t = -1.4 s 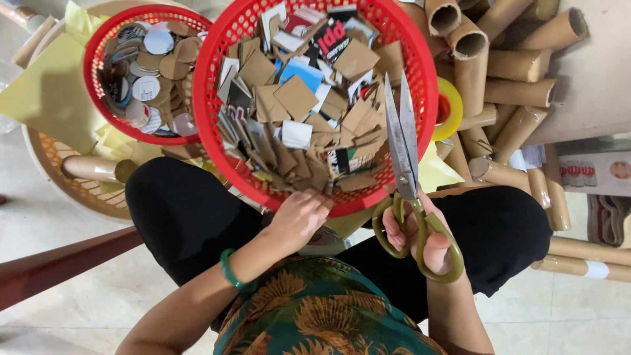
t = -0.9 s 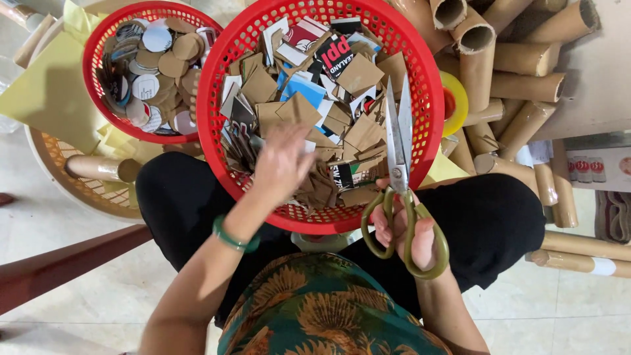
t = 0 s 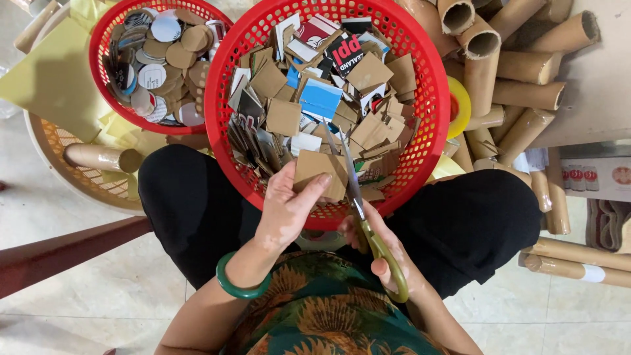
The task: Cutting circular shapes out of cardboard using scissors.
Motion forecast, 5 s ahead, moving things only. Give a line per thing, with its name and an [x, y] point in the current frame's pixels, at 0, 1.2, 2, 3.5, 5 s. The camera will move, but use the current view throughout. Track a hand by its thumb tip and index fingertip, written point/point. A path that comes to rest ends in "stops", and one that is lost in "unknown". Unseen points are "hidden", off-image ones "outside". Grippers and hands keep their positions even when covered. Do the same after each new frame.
brown cardboard piece: [321, 175] [324, 198] [325, 186] [318, 190] [318, 187]
left hand: [325, 180]/[328, 167] [328, 210]/[329, 197] [328, 187]/[328, 180] [327, 200]/[327, 195] [324, 197]/[327, 183]
right hand: [383, 270]/[354, 197] [413, 280]/[356, 213] [398, 269]/[350, 218] [390, 272]/[348, 210] [395, 273]/[349, 212]

